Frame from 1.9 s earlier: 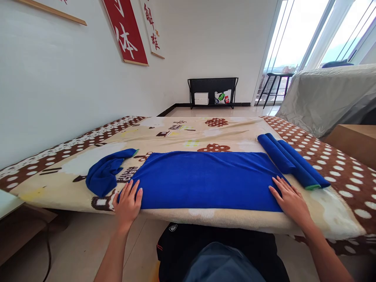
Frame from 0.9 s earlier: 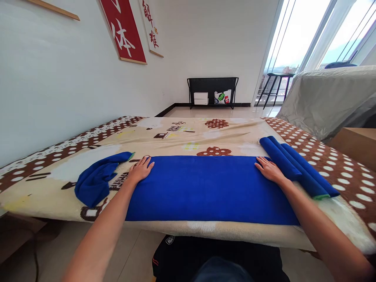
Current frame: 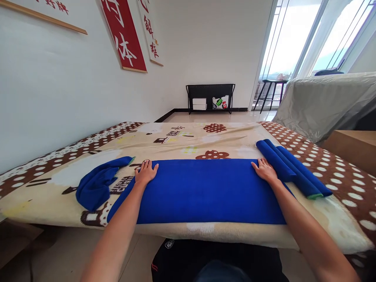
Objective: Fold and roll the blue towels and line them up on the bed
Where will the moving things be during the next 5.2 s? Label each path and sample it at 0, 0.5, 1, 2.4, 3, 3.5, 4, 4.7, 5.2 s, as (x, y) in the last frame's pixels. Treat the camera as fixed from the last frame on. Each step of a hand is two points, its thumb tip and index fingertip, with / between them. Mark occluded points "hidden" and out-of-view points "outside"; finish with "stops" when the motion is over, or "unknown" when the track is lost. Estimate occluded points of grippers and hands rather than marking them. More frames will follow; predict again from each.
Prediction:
blue towel: (204, 190) (205, 190) (207, 189) (206, 190) (210, 189) (209, 192) (210, 187) (219, 145) (216, 141)
left hand: (158, 164)/(153, 161) (139, 194)/(141, 183) (117, 212)/(118, 197) (121, 217)/(118, 202) (208, 163)/(209, 159) (205, 160)/(204, 157) unknown
right hand: (254, 163)/(259, 159) (273, 195)/(273, 181) (304, 220)/(295, 202) (294, 213)/(292, 199) (205, 226)/(198, 209) unknown

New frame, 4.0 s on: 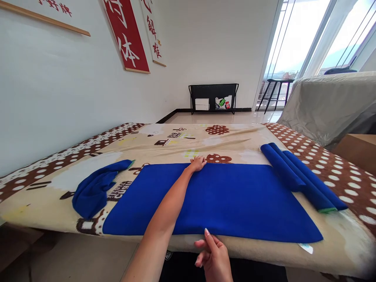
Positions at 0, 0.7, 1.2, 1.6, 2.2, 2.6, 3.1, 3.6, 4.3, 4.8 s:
blue towel: (210, 198) (220, 155) (217, 151) (214, 150) (215, 153) (215, 154) (214, 151) (215, 156) stops
right hand: (204, 232)/(201, 243) (291, 113)/(293, 120) (286, 93)/(284, 94) (281, 103)/(280, 103) (287, 108)/(289, 108) (286, 109)/(287, 107) (295, 100)/(295, 106) (289, 103)/(292, 114) (289, 102)/(295, 114) (291, 99)/(291, 107)

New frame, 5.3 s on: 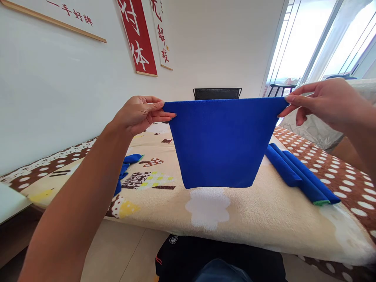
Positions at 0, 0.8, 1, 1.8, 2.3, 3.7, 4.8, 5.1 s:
blue towel: (222, 143) (224, 120) (221, 151) (221, 181) (221, 183) (221, 184) (219, 190) (220, 191)
left hand: (166, 103)/(163, 105) (181, 108)/(178, 111) (185, 156)/(184, 157) (182, 203)/(183, 206) (182, 206)/(182, 210) (211, 203)/(210, 188) (210, 159)/(207, 154) (208, 157)/(204, 153)
right hand: (282, 100)/(285, 107) (277, 105)/(276, 105) (264, 156)/(264, 156) (267, 213)/(265, 215) (270, 218)/(268, 221) (233, 205)/(236, 189) (225, 161)/(226, 156) (232, 159)/(235, 154)

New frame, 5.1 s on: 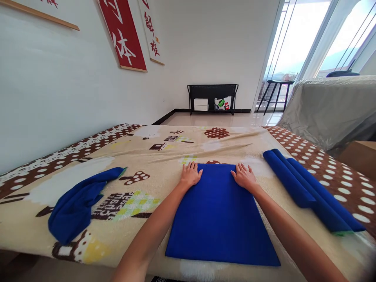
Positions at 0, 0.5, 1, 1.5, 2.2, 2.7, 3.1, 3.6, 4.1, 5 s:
left hand: (203, 170)/(199, 163) (204, 170)/(200, 163) (214, 181)/(214, 172) (220, 234)/(223, 214) (167, 267)/(179, 257) (165, 265)/(175, 256) (168, 251)/(172, 244) (169, 244)/(173, 240) (174, 246)/(178, 249) (205, 280)/(216, 255)
right hand: (231, 171)/(235, 164) (226, 172)/(228, 165) (221, 182)/(220, 172) (225, 232)/(218, 213) (283, 279)/(271, 262) (280, 273)/(272, 261) (277, 257)/(275, 254) (271, 246)/(275, 244) (272, 258)/(273, 252) outside/(238, 256)

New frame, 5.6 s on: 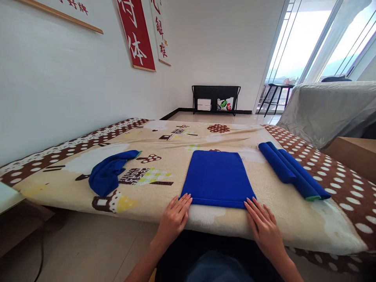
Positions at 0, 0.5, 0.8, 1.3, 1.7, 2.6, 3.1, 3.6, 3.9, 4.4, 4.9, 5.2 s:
left hand: (186, 211)/(196, 198) (181, 202)/(186, 198) (180, 198)/(183, 197) (177, 204)/(180, 206) (207, 207)/(214, 203) (202, 208)/(206, 195) (181, 209)/(189, 195) (181, 200)/(184, 197) (178, 203)/(182, 203) (207, 208)/(214, 199) (215, 208)/(221, 195) (192, 203)/(196, 190)
right hand: (248, 218)/(244, 203) (257, 210)/(254, 204) (258, 207)/(255, 204) (262, 211)/(260, 212) (234, 211)/(227, 207) (238, 210)/(237, 196) (251, 214)/(250, 200) (257, 210)/(255, 203) (259, 210)/(258, 209) (235, 210)/(228, 198) (225, 208)/(221, 196) (249, 207)/(248, 193)

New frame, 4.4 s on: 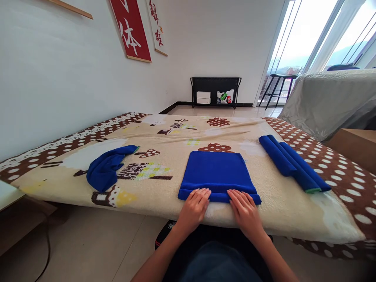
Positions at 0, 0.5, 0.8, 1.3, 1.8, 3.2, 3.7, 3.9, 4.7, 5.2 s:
left hand: (206, 203)/(213, 193) (214, 202)/(220, 190) (191, 197)/(195, 185) (181, 200)/(191, 191) (186, 191)/(194, 187) (186, 194)/(194, 184) (186, 187)/(192, 185) (195, 191)/(203, 186) (211, 191)/(214, 183) (189, 177)/(190, 179)
right hand: (234, 204)/(227, 193) (224, 202)/(219, 190) (248, 200)/(248, 187) (256, 205)/(250, 195) (250, 192)/(244, 188) (251, 197)/(246, 187) (249, 189)/(244, 187) (241, 191)/(234, 186) (222, 191)/(219, 182) (243, 177)/(244, 180)

